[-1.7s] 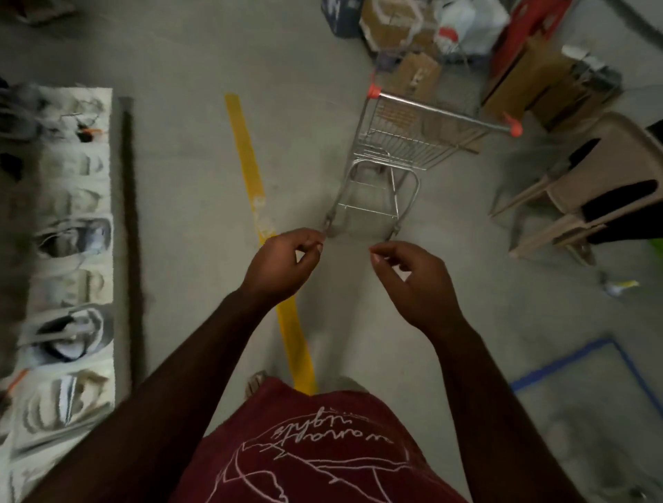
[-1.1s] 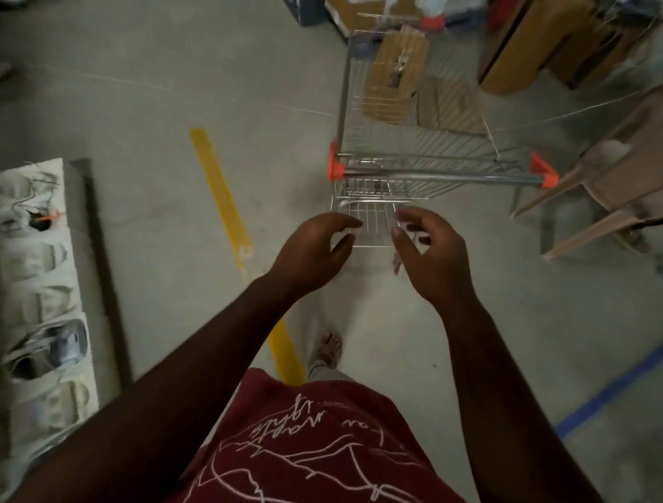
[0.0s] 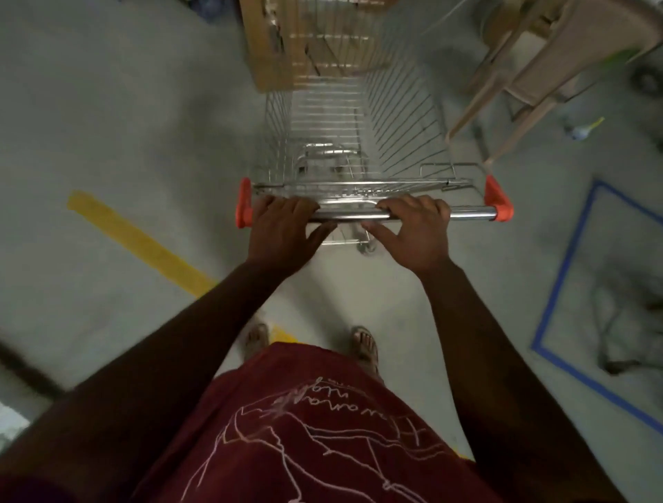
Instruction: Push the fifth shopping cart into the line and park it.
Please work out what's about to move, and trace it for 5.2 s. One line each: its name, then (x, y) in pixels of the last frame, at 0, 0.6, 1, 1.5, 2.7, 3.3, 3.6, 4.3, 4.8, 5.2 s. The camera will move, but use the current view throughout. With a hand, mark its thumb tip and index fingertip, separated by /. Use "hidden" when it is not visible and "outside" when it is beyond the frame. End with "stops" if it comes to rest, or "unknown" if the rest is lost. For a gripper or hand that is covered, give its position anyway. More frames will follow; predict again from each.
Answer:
wire shopping cart with orange corners: (347, 124) (359, 216) (417, 325) (494, 436) outside outside outside outside outside outside
left hand: (330, 219)/(310, 210) (308, 312)/(294, 292) (326, 395)/(323, 364) (355, 448)/(361, 414) outside outside outside outside outside outside
right hand: (366, 219)/(381, 209) (358, 335)/(392, 340) (352, 421)/(384, 443) (363, 492)/outside outside outside outside outside outside outside

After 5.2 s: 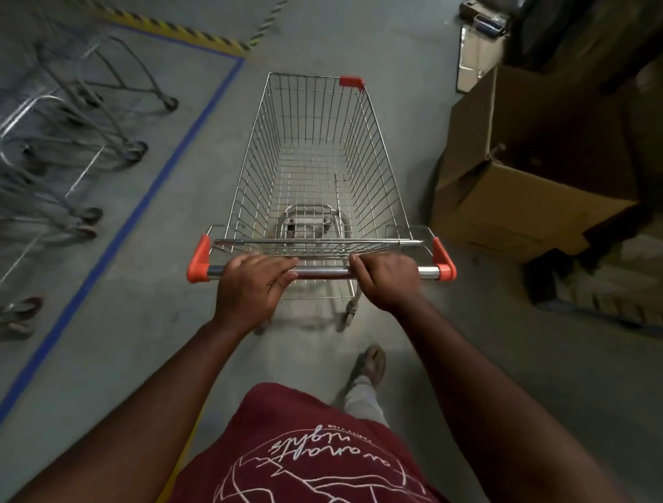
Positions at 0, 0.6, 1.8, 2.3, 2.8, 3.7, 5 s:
wire shopping cart with orange corners: (316, 174) (326, 112) (298, 12) outside outside outside outside
left hand: (291, 270)/(293, 259) (345, 126)/(345, 128) outside outside outside outside outside
right hand: (352, 256)/(359, 267) (392, 116)/(393, 130) outside outside outside outside outside

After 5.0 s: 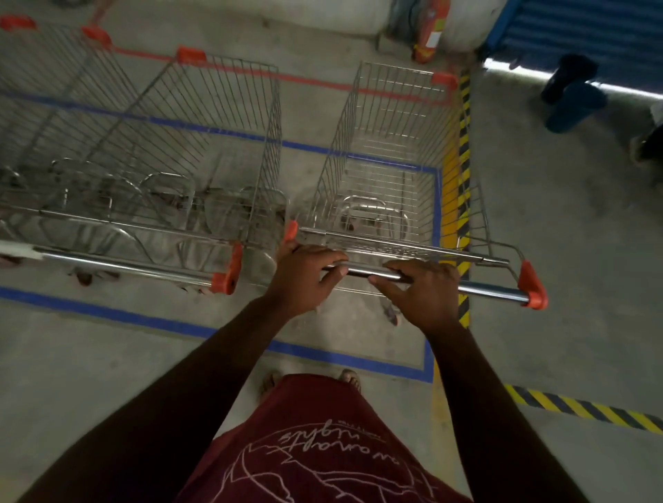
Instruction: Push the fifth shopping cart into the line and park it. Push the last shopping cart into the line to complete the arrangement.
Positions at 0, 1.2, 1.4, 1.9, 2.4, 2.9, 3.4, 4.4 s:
wire shopping cart with orange corners: (392, 176) (384, 185) (383, 187) (381, 188) (387, 189) (378, 186) stops
wire shopping cart with orange corners: (186, 166) (175, 156) (178, 156) (177, 156) (177, 159) (176, 182) (176, 182) (193, 156)
wire shopping cart with orange corners: (62, 130) (62, 130) (62, 130) (62, 130) (62, 130) (62, 130) (62, 130) (31, 130)
left hand: (344, 264)/(344, 257) (236, 295)/(237, 252) (237, 295)/(239, 254) (237, 294)/(237, 252) (234, 294)/(230, 253) (128, 350)/(134, 322) outside outside
right hand: (373, 276)/(389, 265) (254, 286)/(299, 285) (254, 289)/(297, 288) (252, 287)/(293, 296) (256, 298)/(281, 259) (139, 344)/(148, 302) outside outside

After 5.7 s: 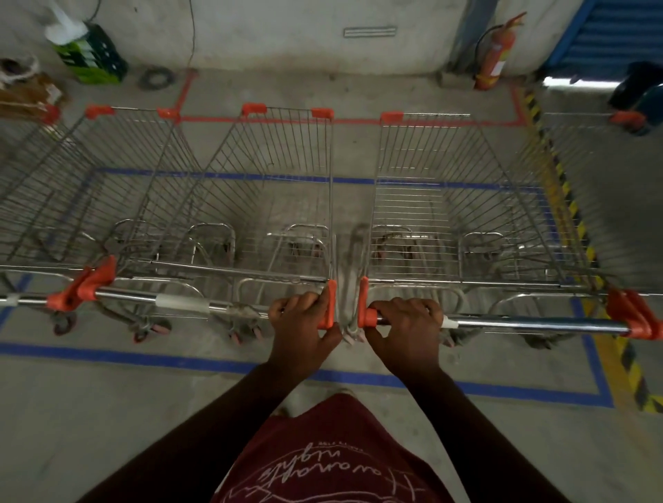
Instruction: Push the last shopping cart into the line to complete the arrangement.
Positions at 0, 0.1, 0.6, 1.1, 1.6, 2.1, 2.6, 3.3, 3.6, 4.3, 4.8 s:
wire shopping cart with orange corners: (264, 202) (264, 204) (263, 199) (265, 201) (253, 210) (253, 210) (254, 207) (272, 207) (276, 202) (286, 201) (292, 201)
left hand: (335, 325)/(327, 292) (335, 326)/(327, 292) (339, 319)/(331, 287) (344, 330)/(329, 284) (275, 346)/(272, 313) (31, 415)/(42, 391) (33, 317)/(48, 287) (45, 289)/(69, 274) (39, 293)/(66, 280) (61, 292)/(75, 274) (58, 292)/(78, 276)
right hand: (367, 321)/(375, 318) (368, 322)/(377, 320) (371, 326)/(378, 321) (373, 326)/(379, 320) (275, 350)/(268, 319) (23, 399)/(21, 375) (59, 317)/(74, 288) (66, 303)/(94, 273) (65, 300)/(98, 275) (75, 297)/(99, 269) (71, 294)/(98, 268)

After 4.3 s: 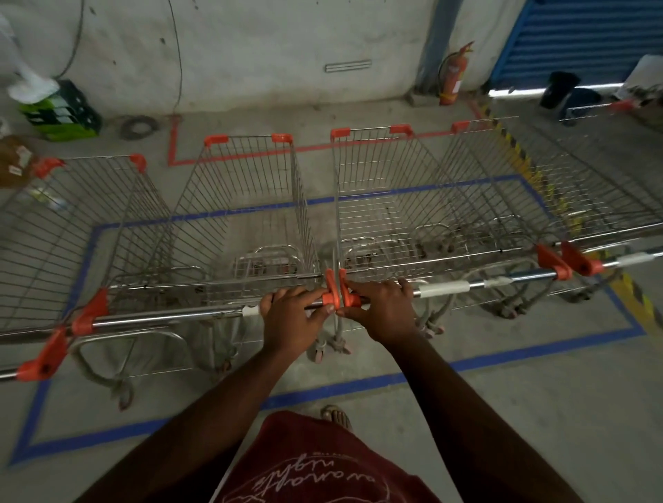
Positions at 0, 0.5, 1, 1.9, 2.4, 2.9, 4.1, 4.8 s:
wire shopping cart with orange corners: (236, 223) (239, 221) (237, 222) (234, 225) (234, 225) (228, 223) (217, 232) (222, 229)
wire shopping cart with orange corners: (67, 244) (67, 244) (67, 244) (67, 244) (67, 244) (67, 248) (53, 242) (46, 233)
left hand: (333, 304)/(325, 289) (332, 305)/(323, 291) (336, 300)/(327, 290) (212, 327)/(212, 307) outside (18, 362)/(15, 358) outside (10, 324)/(11, 318)
right hand: (337, 309)/(346, 279) (340, 305)/(347, 278) (343, 300)/(348, 275) (213, 325)/(206, 309) outside (68, 323)/(98, 311) (61, 339)/(100, 324) (72, 339)/(103, 328)

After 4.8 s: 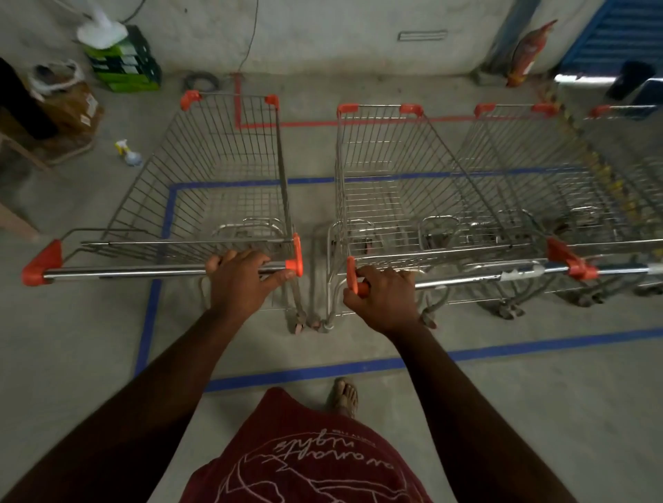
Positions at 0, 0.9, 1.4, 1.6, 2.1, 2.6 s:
wire shopping cart with orange corners: (212, 187) (226, 202) (230, 204) (230, 202) stops
left hand: (291, 271)/(267, 266) (313, 301)/(285, 300) (311, 307)/(299, 292) (315, 303)/(309, 283) (317, 298)/(312, 281) (316, 296)/(307, 280)
right hand: (348, 289)/(358, 282) (356, 279)/(356, 270) (355, 282)/(356, 273) (356, 283)/(356, 273) (357, 286)/(356, 274) (360, 287)/(360, 267)

